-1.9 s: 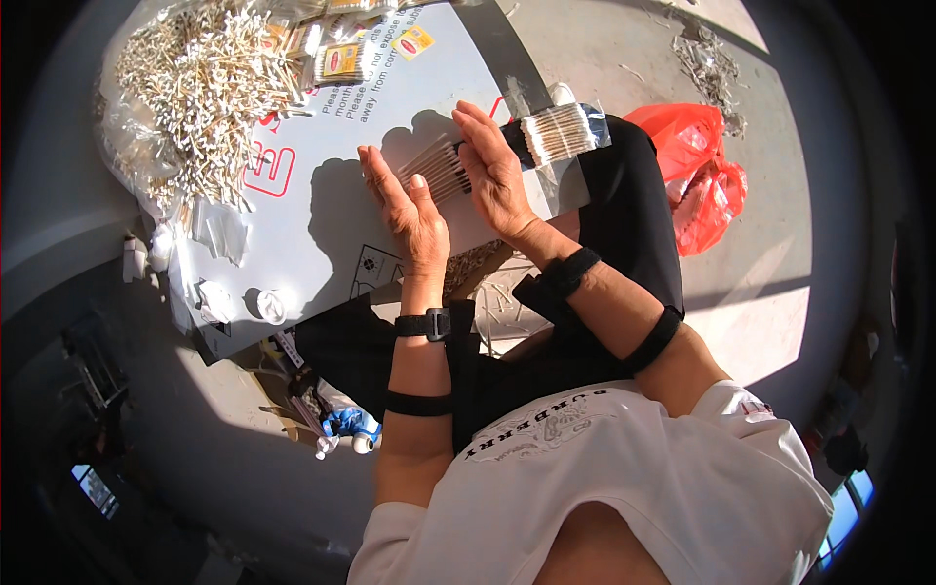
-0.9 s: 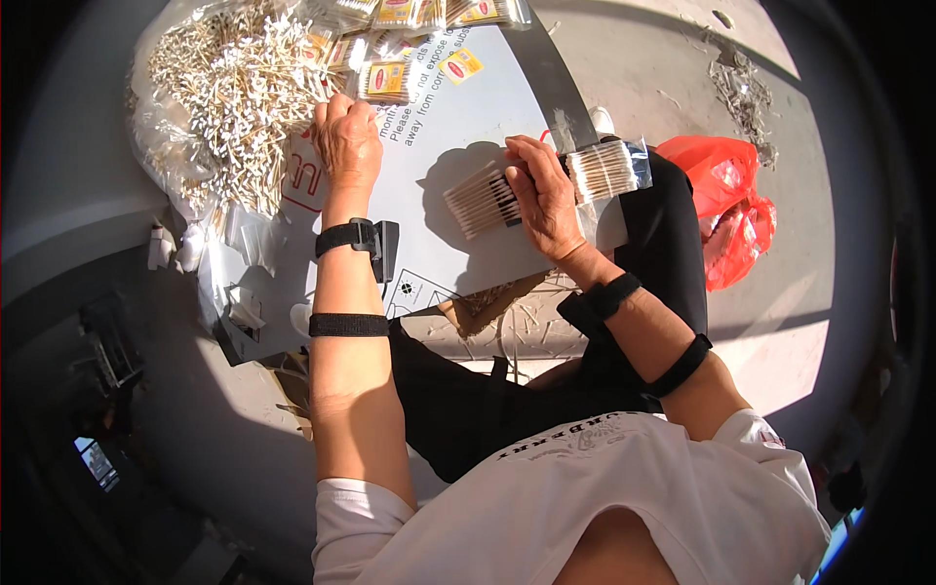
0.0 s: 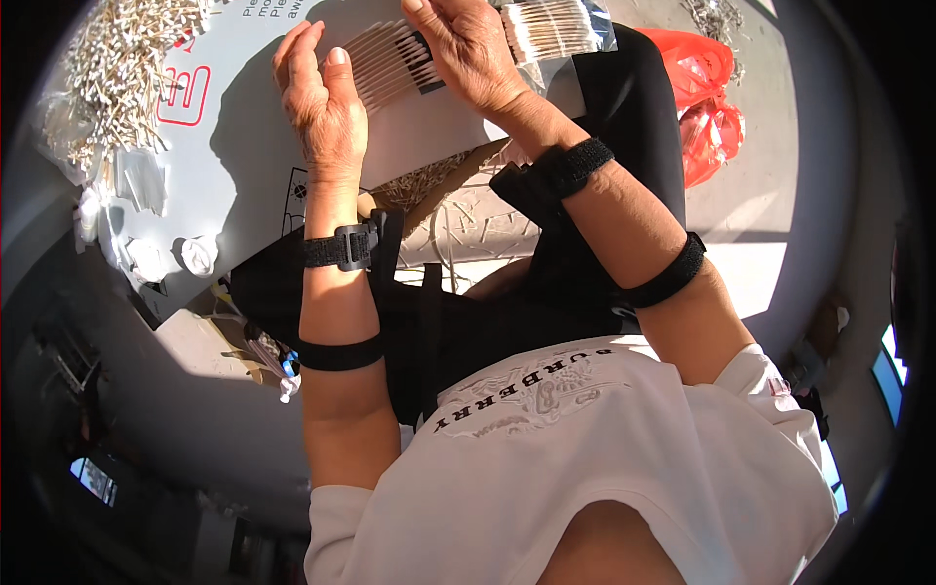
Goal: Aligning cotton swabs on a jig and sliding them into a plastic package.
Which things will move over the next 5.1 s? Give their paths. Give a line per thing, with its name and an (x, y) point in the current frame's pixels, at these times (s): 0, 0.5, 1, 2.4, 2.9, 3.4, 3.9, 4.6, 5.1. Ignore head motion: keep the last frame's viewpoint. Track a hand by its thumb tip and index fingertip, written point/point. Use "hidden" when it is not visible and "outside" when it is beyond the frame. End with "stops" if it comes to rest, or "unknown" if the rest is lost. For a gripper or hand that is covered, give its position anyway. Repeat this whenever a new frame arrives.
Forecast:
row of wooden cotton swabs: (383, 63) (394, 65) (407, 65) stops
left hand: (344, 47)/(334, 21) (367, 35)/(349, 5) (454, 103)/(383, 38) (446, 111)/(374, 52) stops
right hand: outside (395, 11)/outside (455, 29)/(454, 12) (439, 76)/(434, 66) (427, 61)/(424, 53) (428, 63)/(424, 55) (431, 64)/(428, 57) (432, 66)/(430, 59) (447, 86)/(446, 81)

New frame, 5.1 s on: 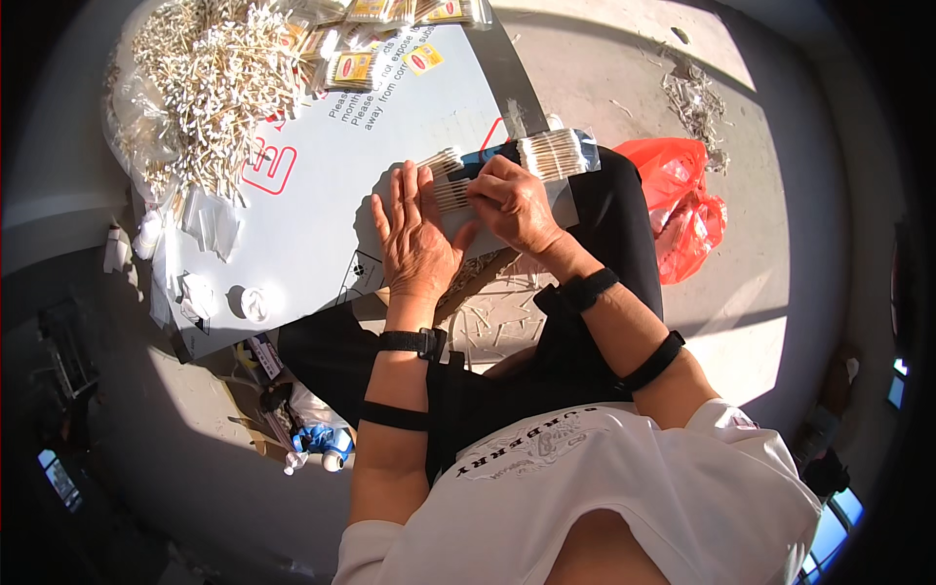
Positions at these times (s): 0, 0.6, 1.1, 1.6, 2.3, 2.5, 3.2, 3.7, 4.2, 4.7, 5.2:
row of wooden cotton swabs: (446, 181) (446, 183) (444, 182) (445, 184) (449, 186) (452, 188) (450, 192) (450, 189) (449, 208) (462, 185) hidden
single cotton swab: hidden hidden hidden hidden (442, 158) (440, 160) (423, 145) (411, 134) stops
right hand: (475, 200)/(474, 196) (476, 203)/(474, 200) (471, 202)/(469, 195) (464, 182)/(460, 171) (459, 168)/(451, 151) (454, 153)/(450, 144) (473, 140)/(459, 129) (463, 156)/(454, 132) (468, 212)/(443, 178) (475, 190)/(462, 162) (479, 177)/(478, 143)

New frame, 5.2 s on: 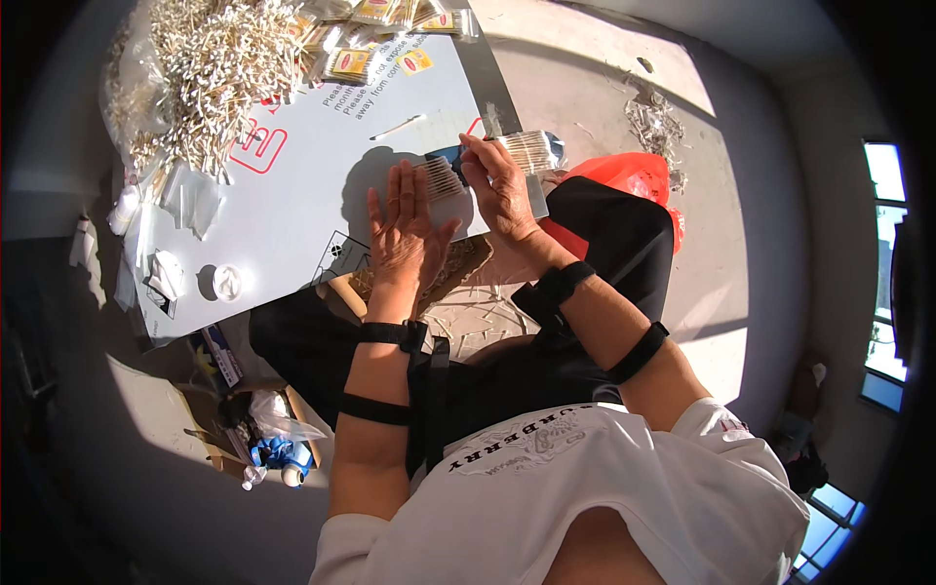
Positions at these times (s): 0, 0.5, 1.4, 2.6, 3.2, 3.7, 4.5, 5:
row of wooden cotton swabs: hidden hidden (436, 197) hidden hidden (477, 162) (490, 161) (493, 162)
right hand: (460, 169)/(461, 139) (467, 152)/(465, 126) (446, 201)/(430, 166) (457, 208)/(442, 177) (543, 123)/(546, 123) (541, 125)/(535, 147) (538, 129)/(535, 149) (540, 126)/(543, 153)

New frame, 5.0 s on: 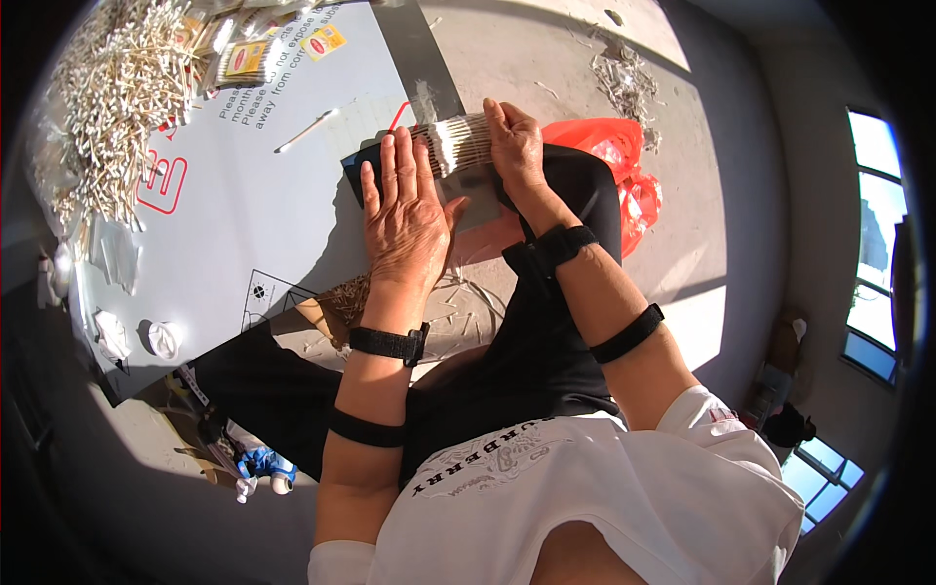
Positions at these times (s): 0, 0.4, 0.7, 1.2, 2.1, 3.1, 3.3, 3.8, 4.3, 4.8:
clear plastic swab package: (468, 142) (465, 144) (461, 144) (458, 145) (455, 146) (461, 144) (458, 144) (458, 145) (451, 147) (450, 149)
right hand: (484, 99)/(490, 130) (481, 100)/(484, 128) (481, 101)/(487, 130) (480, 104)/(487, 131) (456, 120)/(447, 115) (464, 89)/(475, 91) (472, 98)/(486, 126) (475, 100)/(475, 130) (477, 100)/(474, 129) (477, 103)/(462, 119)

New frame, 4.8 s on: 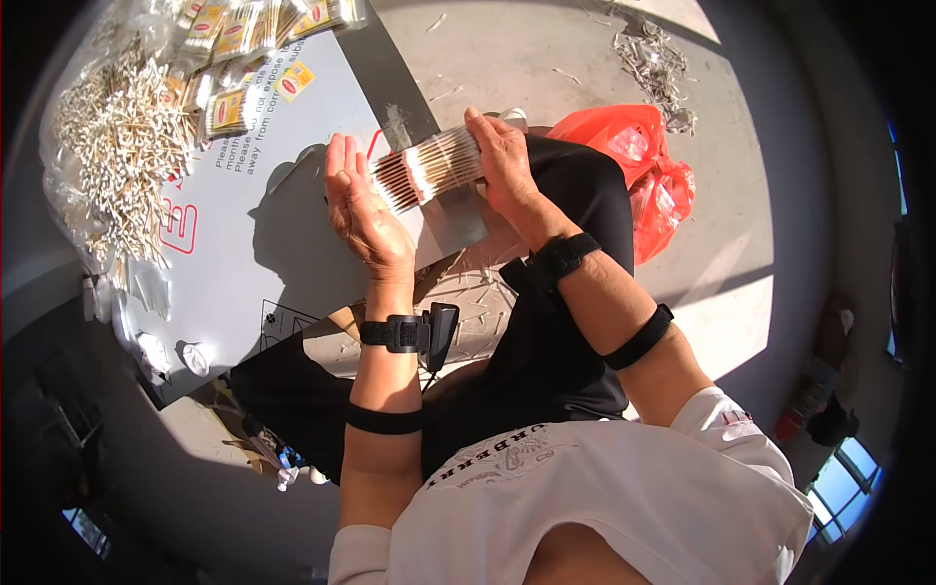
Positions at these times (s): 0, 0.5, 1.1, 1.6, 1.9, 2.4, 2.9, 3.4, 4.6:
row of wooden cotton swabs: (398, 180) (401, 178) (408, 175) (420, 170) (430, 165) (439, 162) (449, 158) (443, 160) (434, 163)
left hand: (341, 173)/(335, 135) (346, 171)/(345, 134) (350, 168)/(350, 133) (358, 164)/(361, 128) (357, 164)/(362, 127) (379, 149)/(375, 122) (467, 179)/(419, 126) (476, 205)/(413, 150) (394, 182)/(394, 163)
right hand: (466, 111)/(455, 128) (467, 111)/(453, 127) (467, 113)/(452, 128) (467, 114)/(453, 131) (468, 114)/(455, 136) (467, 114)/(456, 138) (466, 112)/(464, 147) (464, 109)/(456, 145) (450, 168)/(454, 152)

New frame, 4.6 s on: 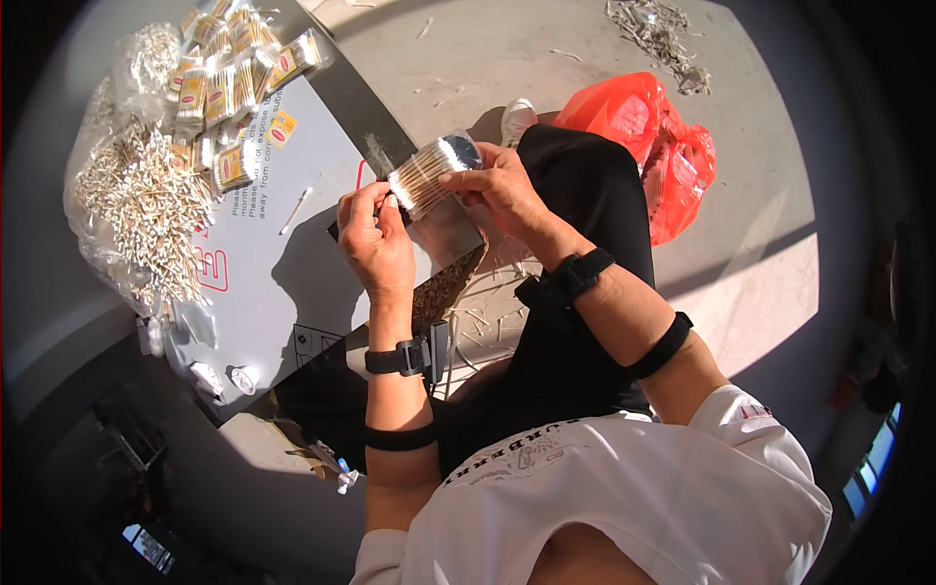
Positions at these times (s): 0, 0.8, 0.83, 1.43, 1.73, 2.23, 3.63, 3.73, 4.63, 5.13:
left hand: (391, 203)/(386, 186) (370, 149)/(343, 128) (371, 149)/(344, 128) (370, 162)/(351, 137) (371, 163)/(355, 137) (374, 160)/(356, 134) (385, 194)/(382, 200) stops
right hand: (440, 180)/(443, 163) (439, 188)/(445, 173) (439, 188)/(446, 172) (422, 171)/(432, 169) (422, 163)/(431, 171) (422, 173)/(429, 171) stops

